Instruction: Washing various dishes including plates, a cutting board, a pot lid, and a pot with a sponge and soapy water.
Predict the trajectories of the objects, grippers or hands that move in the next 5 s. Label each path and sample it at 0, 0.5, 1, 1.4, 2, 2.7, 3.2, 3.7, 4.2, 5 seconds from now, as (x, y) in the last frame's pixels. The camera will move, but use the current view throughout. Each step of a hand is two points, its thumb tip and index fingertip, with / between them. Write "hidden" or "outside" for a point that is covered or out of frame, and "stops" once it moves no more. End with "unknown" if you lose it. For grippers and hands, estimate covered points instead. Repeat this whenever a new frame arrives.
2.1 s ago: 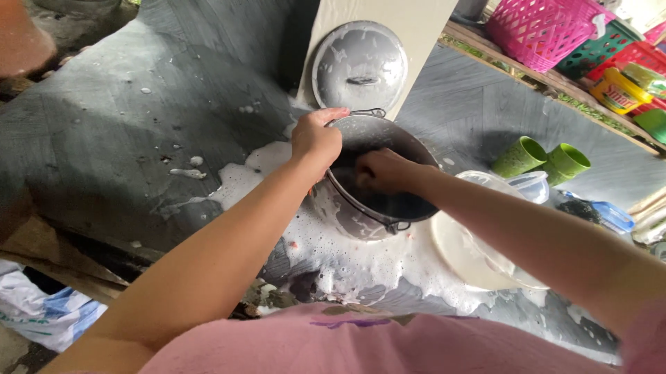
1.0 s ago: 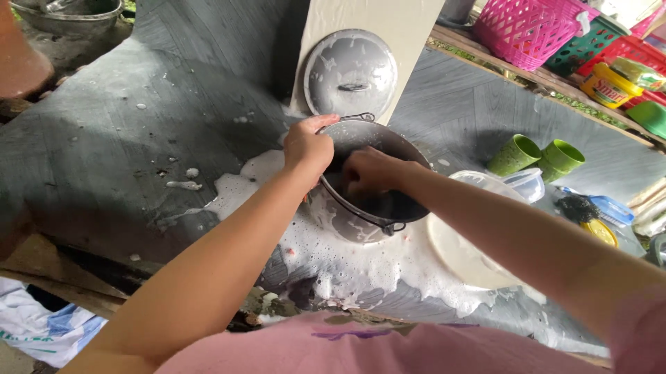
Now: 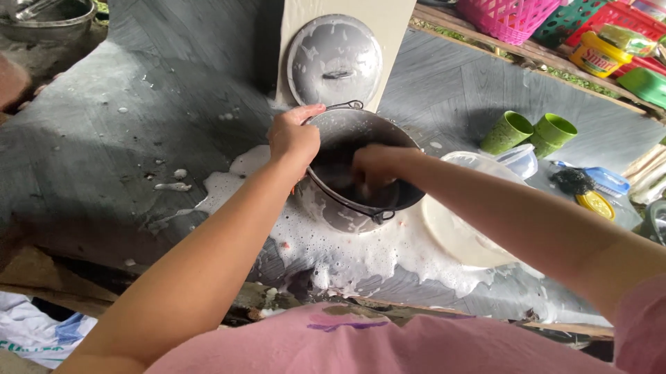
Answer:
metal pot with wire handle: (359, 168) (363, 168) (364, 168) (361, 170) (365, 164) (366, 149) (368, 150) (369, 150) (372, 146) (358, 137)
left hand: (304, 139)/(320, 106) (307, 135)/(323, 106) (310, 133)/(325, 103) (307, 135)/(323, 106) (311, 135)/(329, 105) (368, 109)/(406, 93) (374, 111)/(411, 96) (378, 114)/(415, 99) (383, 116)/(418, 100) (385, 101)/(377, 62)
right hand: (362, 191)/(359, 189) (325, 169)/(316, 166) (318, 175)/(311, 171) (361, 193)/(363, 191) (360, 207)/(337, 201) (351, 184)/(351, 167) (341, 195)/(335, 193) (331, 180)/(324, 177) (323, 170)/(315, 158) (337, 144)/(311, 135)

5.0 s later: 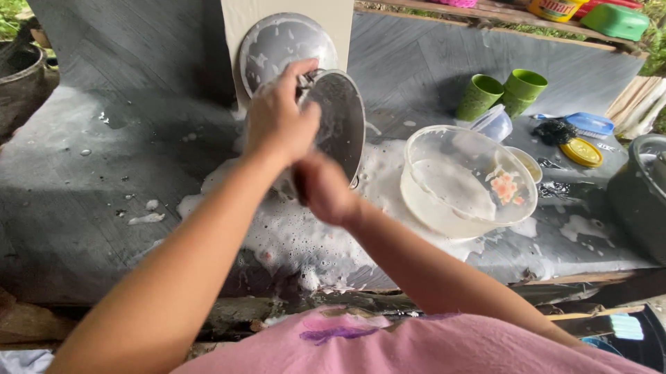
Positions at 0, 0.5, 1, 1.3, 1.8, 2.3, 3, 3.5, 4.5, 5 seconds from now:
metal pot with wire handle: (312, 133) (325, 136) (325, 138) (327, 139) (326, 138) (317, 128) (333, 143) (305, 137) (335, 140) (325, 145)
yellow sponge with gray scouring pad: hidden hidden hidden hidden hidden hidden hidden (363, 103) (414, 86) (341, 99)
left hand: (328, 92)/(312, 55) (322, 90)/(345, 67) (323, 95)/(344, 72) (323, 94)/(345, 68) (330, 89)/(347, 67) (341, 68)/(326, 34) (346, 109)/(371, 89) (303, 69)/(295, 62) (316, 100)/(318, 120) (312, 108)/(318, 123)
right hand: (293, 144)/(267, 140) (290, 178)/(279, 170) (303, 160)/(285, 159) (310, 176)/(310, 155) (309, 177)/(304, 160) (307, 130)/(308, 147) (289, 178)/(276, 156) (335, 127)/(333, 117) (400, 113)/(405, 92) (351, 101)/(354, 102)

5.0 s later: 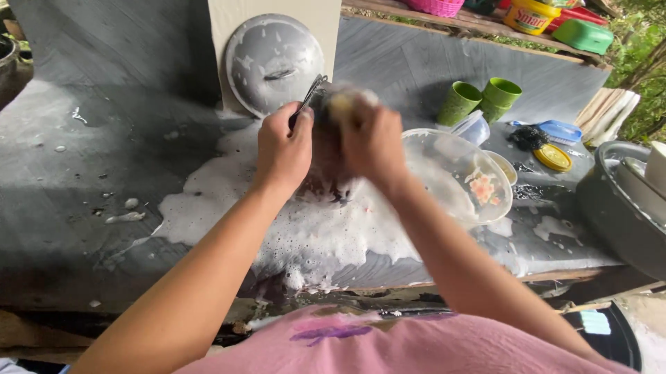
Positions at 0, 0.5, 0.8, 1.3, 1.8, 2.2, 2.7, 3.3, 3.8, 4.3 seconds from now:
metal pot with wire handle: (323, 149) (323, 149) (316, 146) (302, 145) (299, 149) (323, 129) (320, 116) (326, 131) (325, 161) (322, 164)
yellow sponge with gray scouring pad: (339, 104) (331, 112) (370, 105) (368, 112) (344, 88) (341, 97) (336, 109) (390, 117) (439, 157) (397, 123)
left hand: (311, 112)/(316, 127) (311, 116)/(317, 128) (315, 100)/(310, 117) (282, 92)/(282, 104) (280, 110)/(277, 134) (266, 73)/(281, 89) (299, 87)/(302, 97) (315, 87)/(313, 109) (353, 191)/(339, 182) (271, 138)/(272, 115)
right hand: (349, 106)/(351, 108) (345, 110)/(351, 105) (362, 116)/(364, 101) (362, 120)/(349, 127) (339, 101)/(337, 118) (377, 120)/(347, 120) (339, 115)/(354, 79) (385, 111)/(373, 108) (420, 168)/(424, 169) (385, 142)/(389, 133)

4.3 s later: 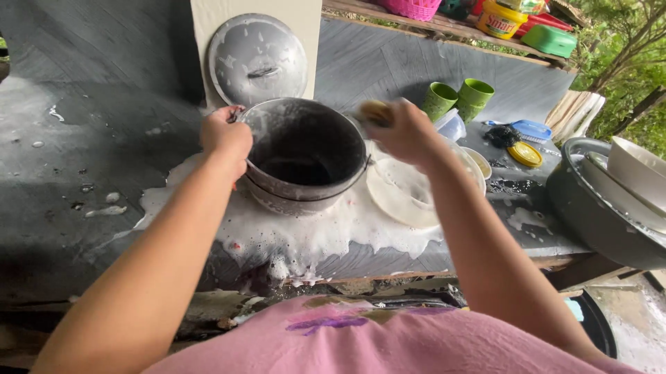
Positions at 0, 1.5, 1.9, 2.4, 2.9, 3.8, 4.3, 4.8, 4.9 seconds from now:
metal pot with wire handle: (302, 156) (303, 140) (303, 141) (297, 124) (315, 140) (321, 139) (291, 126) (294, 167) (293, 163)
yellow sponge with gray scouring pad: (375, 113) (293, 195) (289, 196) hidden hidden hidden (309, 159) (288, 168) (290, 173)
left hand: (249, 130)/(250, 107) (313, 88)/(305, 80) (319, 84)/(310, 74) (311, 93)/(312, 59) (308, 112)/(346, 87) (306, 106)/(344, 82) (246, 109)/(263, 62) (238, 143)/(249, 112) (237, 142)/(249, 111)
right hand: (363, 133)/(367, 124) (294, 196)/(291, 194) (280, 213)/(292, 202) (301, 140)/(284, 141) (297, 191)/(284, 179) (290, 166)/(277, 156) (304, 175)/(301, 155) (295, 192)/(295, 180) (302, 196)/(303, 181)

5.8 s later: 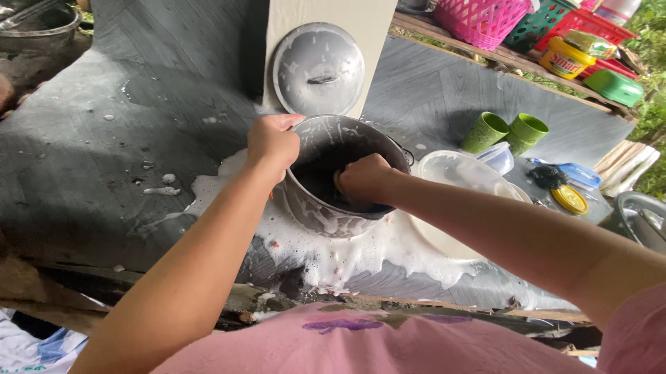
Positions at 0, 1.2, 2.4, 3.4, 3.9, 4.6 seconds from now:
yellow sponge with gray scouring pad: (340, 182) hidden (348, 197) (350, 201) (417, 136) (397, 136)
left hand: (288, 145)/(301, 118) (289, 140)/(304, 118) (288, 140)/(304, 114) (298, 140)/(310, 114) (380, 168)/(389, 162) (359, 202)/(353, 206)
right hand: (350, 190)/(343, 180) (318, 211)/(315, 211) (342, 195)/(353, 193) (347, 196)/(353, 190) (406, 137)/(419, 131) (385, 141)/(403, 131)

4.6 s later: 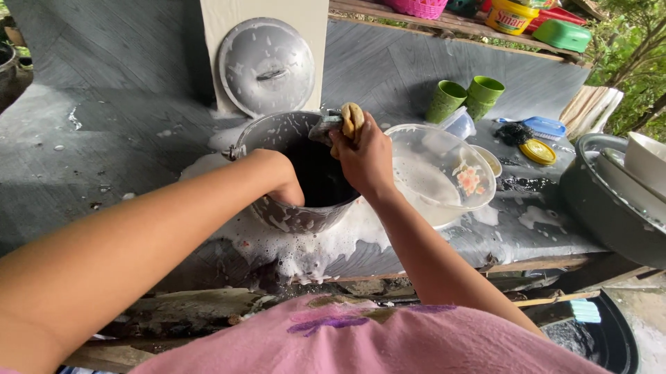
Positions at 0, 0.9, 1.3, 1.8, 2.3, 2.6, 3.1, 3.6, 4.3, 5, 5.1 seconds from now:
metal pot with wire handle: (297, 171) (297, 175) (296, 172) (297, 149) (304, 151) (320, 151) (304, 136) (300, 154) (295, 152) (258, 121) (253, 118)
yellow sponge with gray scouring pad: (343, 124) (331, 127) (320, 139) (289, 162) (290, 179) (288, 176) (285, 172) (366, 84) (350, 69) (338, 114) (332, 97)
left hand: (319, 196)/(318, 201) (273, 175)/(271, 166) (243, 144)/(266, 126) (267, 110)/(284, 80) (290, 105)/(311, 83) (296, 114)/(324, 93) (260, 112)/(280, 80) (308, 172)/(293, 163) (288, 96)/(287, 114) (274, 98)/(272, 106) (275, 100)/(272, 109)
right hand: (332, 131)/(350, 118) (322, 137)/(340, 123) (314, 154)/(331, 130) (302, 163)/(300, 157) (284, 183)/(279, 172) (277, 184)/(271, 178) (269, 192)/(282, 200) (342, 101)/(344, 84) (325, 87)/(328, 85) (318, 123)/(301, 121) (313, 105)/(305, 103)

